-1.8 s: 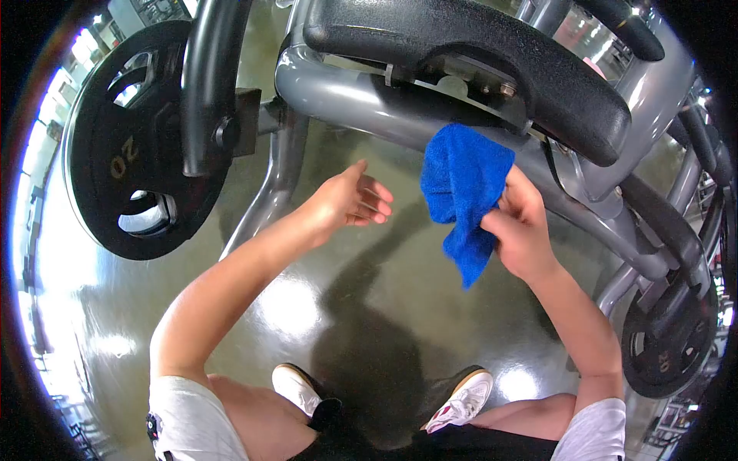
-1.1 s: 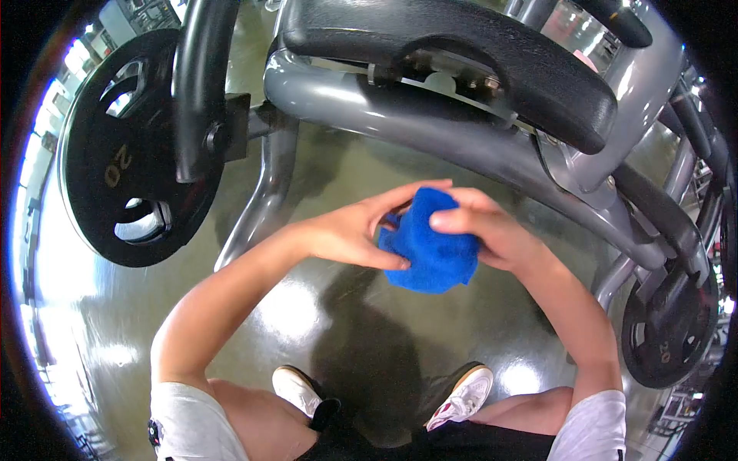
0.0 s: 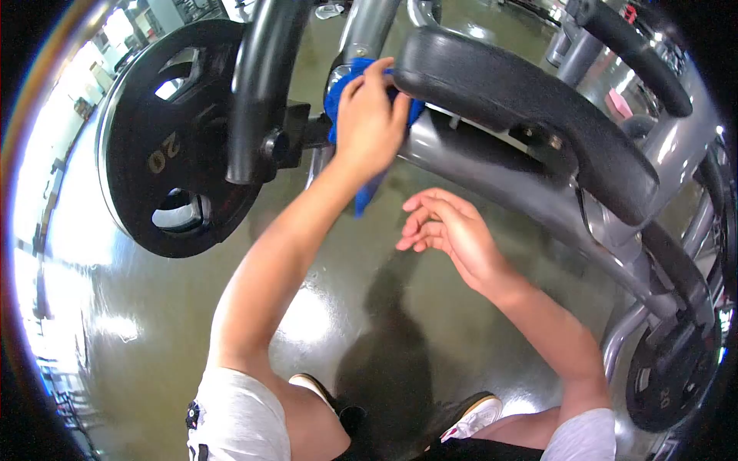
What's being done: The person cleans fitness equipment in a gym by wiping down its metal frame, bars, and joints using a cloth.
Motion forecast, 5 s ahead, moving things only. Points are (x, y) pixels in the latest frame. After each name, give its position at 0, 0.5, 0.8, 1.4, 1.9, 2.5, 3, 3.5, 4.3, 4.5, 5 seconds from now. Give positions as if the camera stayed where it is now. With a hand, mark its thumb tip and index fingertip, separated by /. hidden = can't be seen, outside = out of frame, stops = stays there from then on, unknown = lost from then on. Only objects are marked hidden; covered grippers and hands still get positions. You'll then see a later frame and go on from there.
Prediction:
blue cleaning cloth: (352, 98) (364, 153) (348, 96) (326, 77) (327, 93) (367, 119) (415, 136) (473, 178) (455, 145) (455, 143) (514, 193)
left hand: (402, 96)/(393, 71) (400, 90)/(389, 96) (333, 79)/(339, 78) (338, 113)/(351, 113) (324, 116)/(364, 105) (382, 156)/(424, 148) (405, 149)/(430, 152) (469, 194)/(472, 190) (451, 165)/(462, 175) (457, 163)/(462, 158) (525, 209)/(521, 189)
right hand: (429, 198)/(410, 210) (386, 190)/(372, 199) (346, 146)/(325, 122) (329, 91)/(342, 63) (325, 106)/(343, 69) (384, 158)/(375, 102) (445, 208)/(438, 155) (494, 253)/(493, 214) (450, 185)/(485, 130) (461, 190)/(492, 133) (546, 243)/(558, 204)

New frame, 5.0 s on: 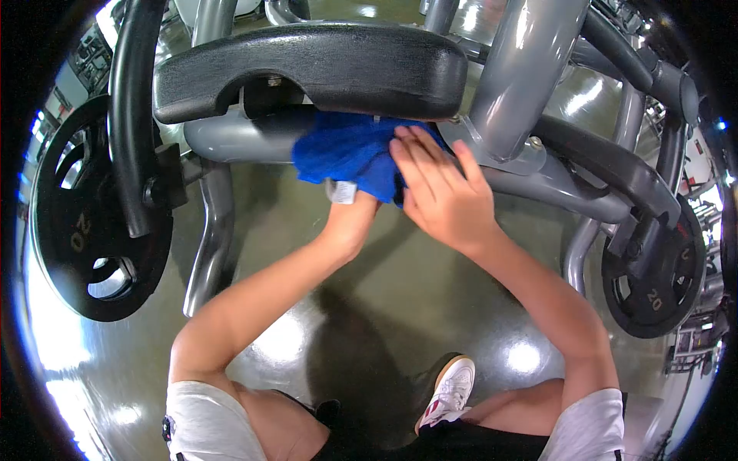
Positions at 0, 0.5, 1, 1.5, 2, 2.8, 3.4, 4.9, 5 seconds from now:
blue cleaning cloth: (357, 152) (384, 152) (399, 158) (429, 181) (411, 147) (385, 136) (414, 144) (400, 158) (404, 170)
left hand: (378, 163)/(378, 145) (397, 170)/(409, 169) (395, 217)/(369, 226) (394, 202)/(409, 158) (400, 184)/(402, 141) (419, 173)/(393, 110) (413, 180)/(388, 119) (397, 196)/(390, 131) (395, 211)/(395, 161)
right hand: (411, 188)/(399, 143) (410, 176)/(419, 119) (440, 185)/(452, 141) (454, 204)/(457, 177) (438, 180)/(420, 140) (431, 157)/(428, 127) (450, 162)/(439, 130) (395, 222)/(398, 222) (408, 235)/(413, 234)

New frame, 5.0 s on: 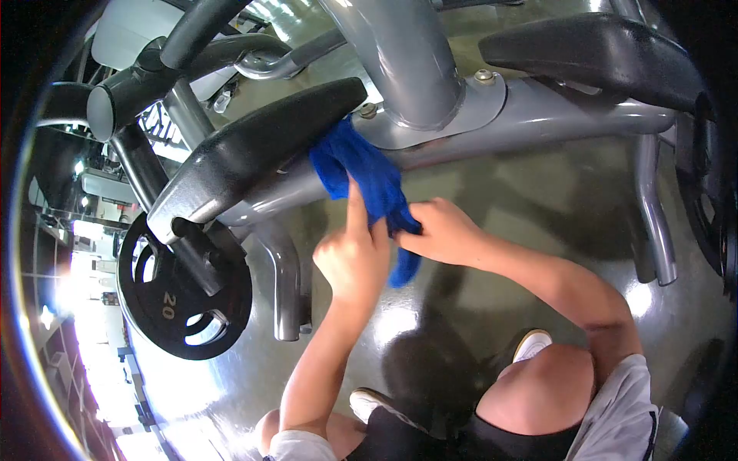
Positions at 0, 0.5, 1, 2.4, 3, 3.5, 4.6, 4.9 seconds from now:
blue cleaning cloth: (369, 179) (401, 202) (438, 177) (477, 167) (471, 181) (490, 177) (435, 147) (411, 114)
left hand: (377, 219)/(348, 179) (396, 223)/(380, 211) (416, 213)/(388, 184) (445, 205)/(442, 183) (426, 200)/(425, 179) (463, 208)/(454, 179) (423, 185)/(390, 141) (431, 161)/(378, 101)
right hand: (398, 237)/(411, 232) (473, 212)/(483, 199) (487, 172)/(472, 156) (495, 190)/(531, 162) (498, 182)/(532, 152) (515, 200)/(570, 170) (464, 161)/(474, 108) (419, 106)/(452, 41)

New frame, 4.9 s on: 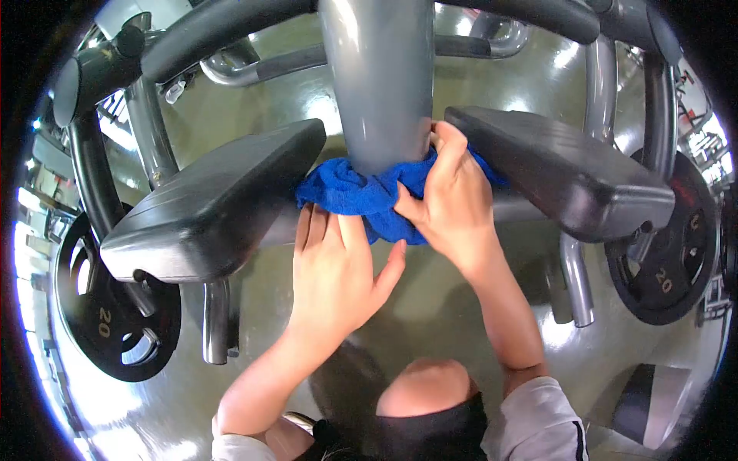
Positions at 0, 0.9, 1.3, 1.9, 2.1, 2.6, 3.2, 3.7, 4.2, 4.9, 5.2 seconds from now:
blue cleaning cloth: (381, 196) (389, 224) (393, 223) (388, 208) (346, 67) (376, 123) (392, 251) (400, 224) (450, 213) (507, 233) (527, 233)
left hand: (390, 241)/(356, 183) (359, 240)/(344, 199) (370, 249)/(343, 208) (378, 266)/(350, 237) (364, 169)/(313, 118) (368, 149)/(356, 150) (379, 285)/(356, 228) (385, 263)/(358, 220) (443, 274)/(448, 216) (491, 232)/(488, 181) (488, 226)/(479, 184)
right hand: (388, 186)/(436, 130) (416, 264)/(430, 227) (413, 234)/(452, 169) (439, 185)/(503, 165) (450, 32)/(505, 20) (384, 152)/(435, 81) (442, 267)/(453, 233) (431, 245)/(447, 184) (477, 231)/(488, 185) (521, 259)/(535, 247) (551, 254)/(565, 239)

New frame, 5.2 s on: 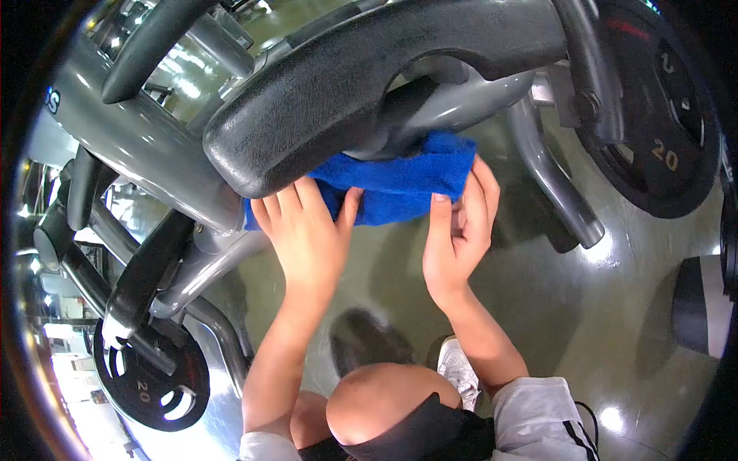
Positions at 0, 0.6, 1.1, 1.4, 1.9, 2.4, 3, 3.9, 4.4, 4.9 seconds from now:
blue cleaning cloth: (386, 182) (360, 178) (372, 168) (387, 152) (353, 166) (357, 156) (440, 139) (476, 117) (474, 102) (470, 103)
left hand: (350, 194)/(298, 164) (371, 204)/(336, 184) (350, 213)/(331, 183) (340, 205)/(322, 180) (345, 202)/(323, 187) (342, 210)/(327, 187) (411, 207)/(391, 169) (434, 144)/(404, 100) (469, 162)/(452, 109) (459, 160)/(457, 119)
right hand: (432, 191)/(446, 163) (337, 114)/(342, 100) (380, 135)/(391, 108) (412, 150)/(399, 115) (325, 94)/(324, 81) (370, 134)/(373, 114) (458, 123)/(460, 87) (486, 120)/(492, 97) (469, 41)/(474, 44) (466, 58)/(470, 69)

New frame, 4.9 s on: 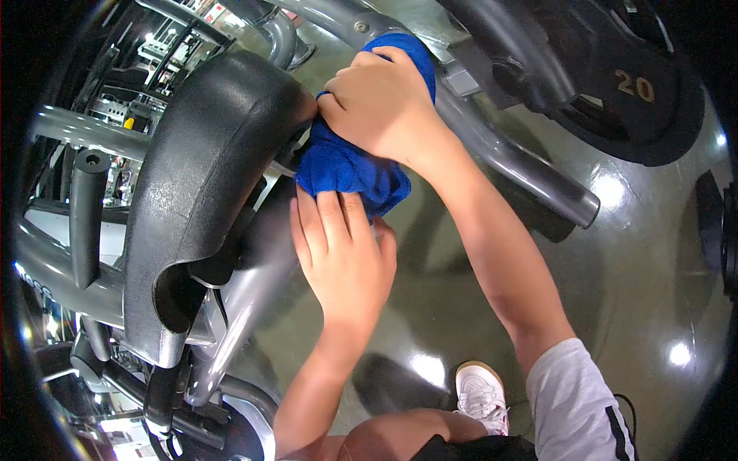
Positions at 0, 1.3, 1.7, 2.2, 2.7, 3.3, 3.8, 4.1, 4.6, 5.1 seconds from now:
blue cleaning cloth: (355, 156) (376, 132) (329, 211) (257, 308) (326, 316) (328, 341) (415, 328) (451, 274) (503, 198) (555, 216)
left hand: (369, 222)/(341, 187) (368, 239)/(330, 181) (321, 296)/(281, 266) (289, 347)/(263, 338) (344, 353)/(316, 333) (337, 364)/(310, 344) (392, 343)/(357, 314) (433, 291)/(386, 256) (481, 213)/(439, 165) (501, 192)/(495, 182)
right hand: (330, 107)/(349, 110) (412, 50)/(411, 57) (382, 153)/(372, 142) (256, 308)/(294, 268) (328, 307)/(313, 308) (330, 325)/(322, 325) (433, 325)/(431, 322) (481, 281)/(458, 274) (533, 187)/(530, 169) (594, 213)/(593, 199)

